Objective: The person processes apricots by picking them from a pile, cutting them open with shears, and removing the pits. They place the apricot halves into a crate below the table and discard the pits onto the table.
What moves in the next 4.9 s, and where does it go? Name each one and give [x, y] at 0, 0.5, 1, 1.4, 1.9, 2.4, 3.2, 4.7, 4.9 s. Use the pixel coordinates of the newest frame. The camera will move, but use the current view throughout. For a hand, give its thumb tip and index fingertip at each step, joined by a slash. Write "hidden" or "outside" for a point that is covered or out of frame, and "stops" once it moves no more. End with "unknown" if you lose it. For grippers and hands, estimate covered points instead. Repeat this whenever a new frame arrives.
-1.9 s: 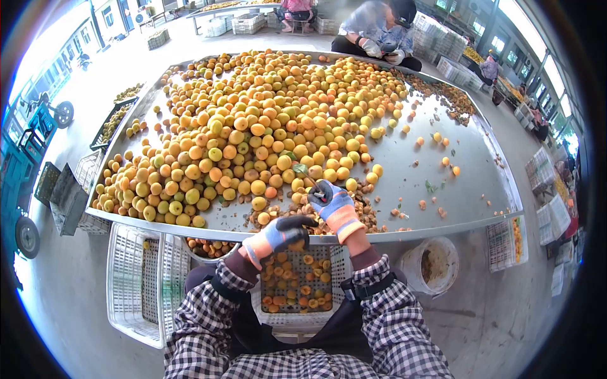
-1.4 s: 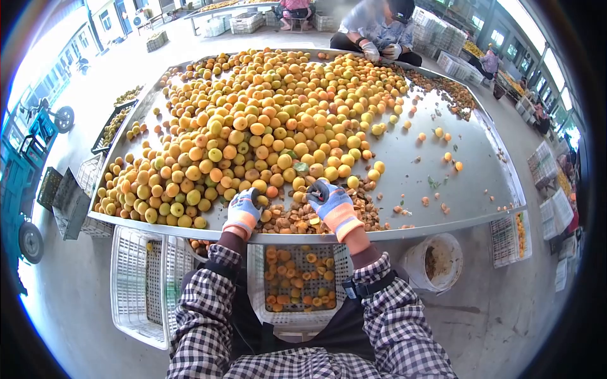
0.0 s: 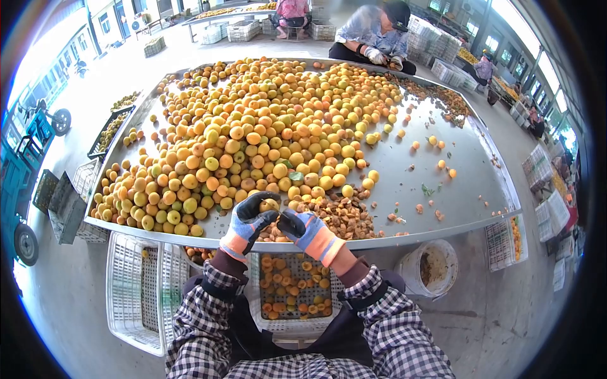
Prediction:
curved knife with red handle end: [282, 215] [280, 215] [275, 208] [280, 208] [281, 202] [285, 203] [287, 204] [307, 229] [342, 195]
yellow-orange apricot: [268, 206] [270, 208] [269, 204] [271, 203] [274, 198] [277, 198] [282, 196] [275, 204] [290, 208]
left hand: [277, 215]/[274, 195] [278, 217]/[277, 199] [280, 208]/[278, 198] [281, 205]/[279, 193] [276, 201]/[282, 190] [276, 201]/[285, 190] [274, 193]/[290, 194] [277, 208]/[279, 187] [291, 217]/[296, 197]
right hand: [283, 230]/[280, 219] [281, 232]/[278, 223] [279, 228]/[276, 215] [280, 227]/[279, 213] [284, 225]/[283, 211] [281, 225]/[285, 210] [285, 222]/[290, 210] [312, 242]/[298, 224] [323, 200]/[319, 189]

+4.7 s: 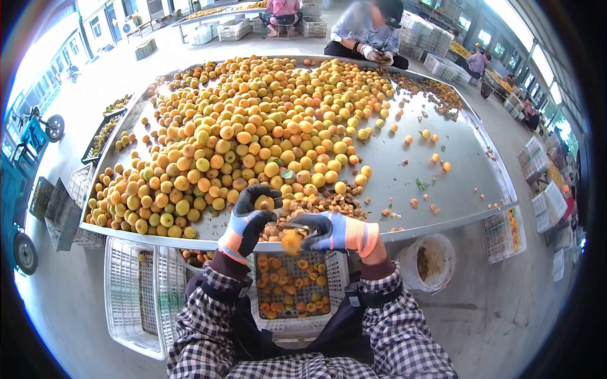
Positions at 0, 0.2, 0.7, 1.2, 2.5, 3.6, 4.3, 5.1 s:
curved knife with red handle end: [298, 228] [332, 192] [360, 189] [346, 194] [375, 187] [360, 180] [340, 175] [306, 199]
yellow-orange apricot: [265, 204] [280, 207] [302, 223] [302, 223] [294, 216] [305, 216] [280, 206] [282, 207]
left hand: [267, 208]/[269, 186] [282, 216]/[286, 195] [310, 231]/[311, 212] [313, 234]/[313, 216] [305, 222]/[304, 209] [308, 222]/[311, 206] [287, 205]/[282, 186] [286, 207]/[286, 203]
right hand: [303, 241]/[289, 223] [313, 198]/[309, 187] [340, 185]/[331, 179] [323, 193]/[316, 184] [351, 181]/[346, 168] [352, 169]/[344, 176] [324, 176]/[323, 173] [299, 200]/[305, 193]

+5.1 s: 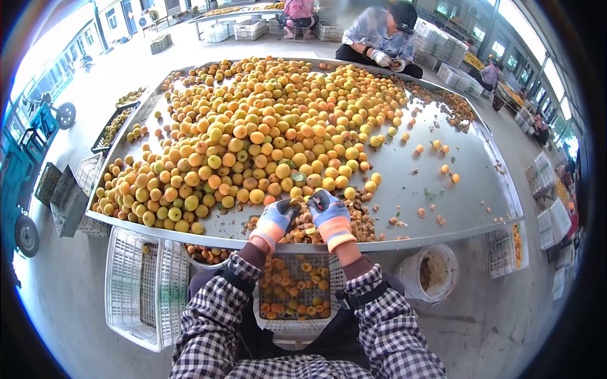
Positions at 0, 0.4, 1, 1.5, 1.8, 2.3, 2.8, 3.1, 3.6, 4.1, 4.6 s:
curved knife with red handle end: [316, 202] [319, 209] [313, 201] [286, 206] [285, 205] [283, 209] [285, 209] [289, 205] [290, 207] stops
yellow-orange apricot: [291, 208] [291, 253] hidden hidden hidden hidden hidden hidden hidden hidden hidden
yellow-green apricot: [256, 196] [256, 196] [260, 189] [270, 198] [268, 198] [267, 200] [271, 201] [278, 200] [280, 202] stops
left hand: [295, 209]/[295, 205] [302, 251]/[310, 243] [260, 199]/[259, 182] [274, 205]/[275, 187] [278, 205]/[275, 188] [283, 203]/[276, 192] [277, 206]/[282, 192] [282, 203]/[286, 192] [284, 205]/[289, 194] [276, 198]/[288, 199] [274, 190]/[294, 201]
right hand: [309, 203]/[315, 196] [314, 210]/[319, 198] [305, 208]/[313, 198] [297, 223]/[296, 207] [292, 225]/[293, 208] [286, 229]/[282, 216] [284, 227]/[284, 213] [286, 224]/[286, 211] [289, 227]/[287, 213] [287, 227]/[285, 213] [281, 220]/[288, 212]

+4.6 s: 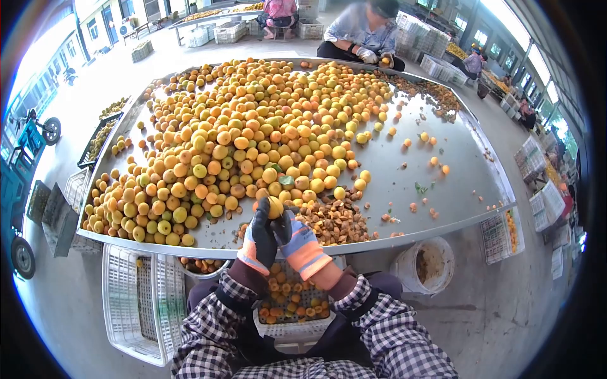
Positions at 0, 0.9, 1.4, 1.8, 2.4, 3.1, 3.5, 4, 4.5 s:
curved knife with red handle end: [282, 216] [286, 208] [281, 218] [286, 221] [298, 244] [372, 198] [362, 208] [361, 191] [349, 190]
yellow-green apricot: [272, 207] [276, 207] [273, 213] [272, 218] [261, 216] [300, 232] [301, 234] [306, 238] [300, 238]
left hand: [262, 198]/[284, 208] [284, 211]/[280, 194] [280, 219]/[275, 197] [278, 226]/[270, 202] [259, 216]/[261, 199] [311, 240]/[311, 220] [311, 239]/[311, 226] [312, 239]/[313, 227] [307, 236]/[303, 220]
right hand: [271, 227]/[278, 219] [284, 225]/[287, 198] [272, 230]/[274, 204] [275, 238]/[274, 207] [299, 259]/[282, 240] [355, 191]/[346, 188] [341, 207]/[328, 198] [344, 187]/[331, 184] [328, 188]/[325, 184]

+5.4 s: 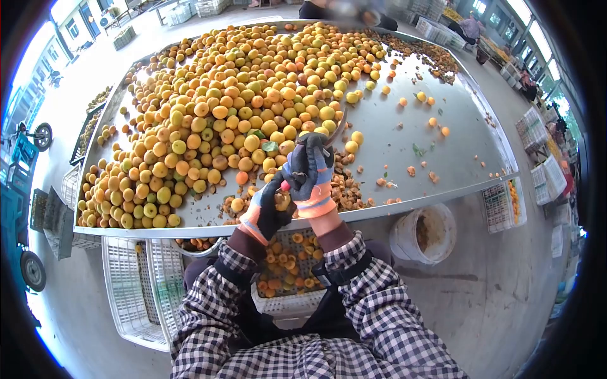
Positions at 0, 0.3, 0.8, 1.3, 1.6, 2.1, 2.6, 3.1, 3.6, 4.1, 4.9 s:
curved knife with red handle end: [328, 139] [319, 143] [330, 144] [304, 158] [304, 157] [258, 192] [255, 190] [252, 191] [253, 189] stops
yellow-green apricot: [282, 199] [274, 183] [241, 186] hidden hidden hidden hidden hidden hidden hidden hidden
small orange apricot: [237, 205] [237, 205] [237, 205] [237, 205] [231, 204] [242, 186] [236, 188] [235, 186] [237, 187] [243, 179] [245, 181]
left hand: [294, 200]/[295, 175] [276, 162]/[277, 159] [243, 173]/[251, 169] [241, 209]/[238, 192] [239, 211]/[238, 194] [242, 193]/[244, 176] [233, 197]/[240, 174] [246, 195]/[246, 171] [246, 191]/[247, 173] [247, 182]/[244, 153] [246, 186]/[249, 177]
right hand: [312, 141]/[305, 144] [295, 142]/[292, 142] [307, 143]/[307, 142] [282, 163]/[281, 158] [283, 159]/[282, 160] [258, 203]/[259, 194] [257, 209]/[256, 198] [257, 210]/[254, 199] [254, 204]/[253, 197] [257, 197]/[258, 169] [256, 204]/[249, 172]

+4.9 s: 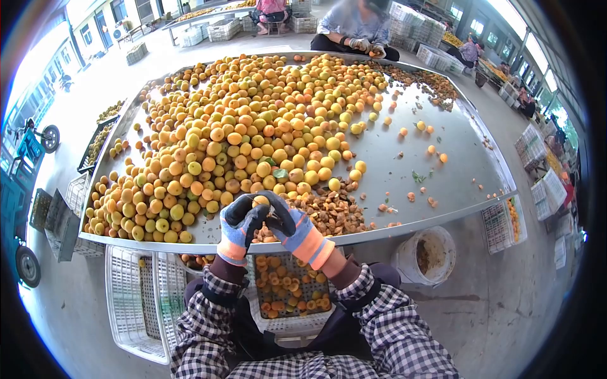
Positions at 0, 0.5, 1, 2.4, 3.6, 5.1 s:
curved knife with red handle end: [270, 208] [283, 204] [319, 200] [348, 183] [359, 177] [275, 203]
small orange apricot: [261, 203] [268, 207] [271, 211] [298, 221] [303, 259] hidden
left hand: [263, 207]/[265, 199] [268, 216]/[271, 202] [274, 217]/[278, 203] [303, 227]/[303, 213] [301, 258]/[314, 245] [260, 201]/[264, 189]
right hand: [270, 224]/[264, 194] [278, 222]/[276, 195] [303, 204]/[300, 199] [337, 175]/[331, 188] [345, 175]/[343, 185] [273, 219]/[278, 209]

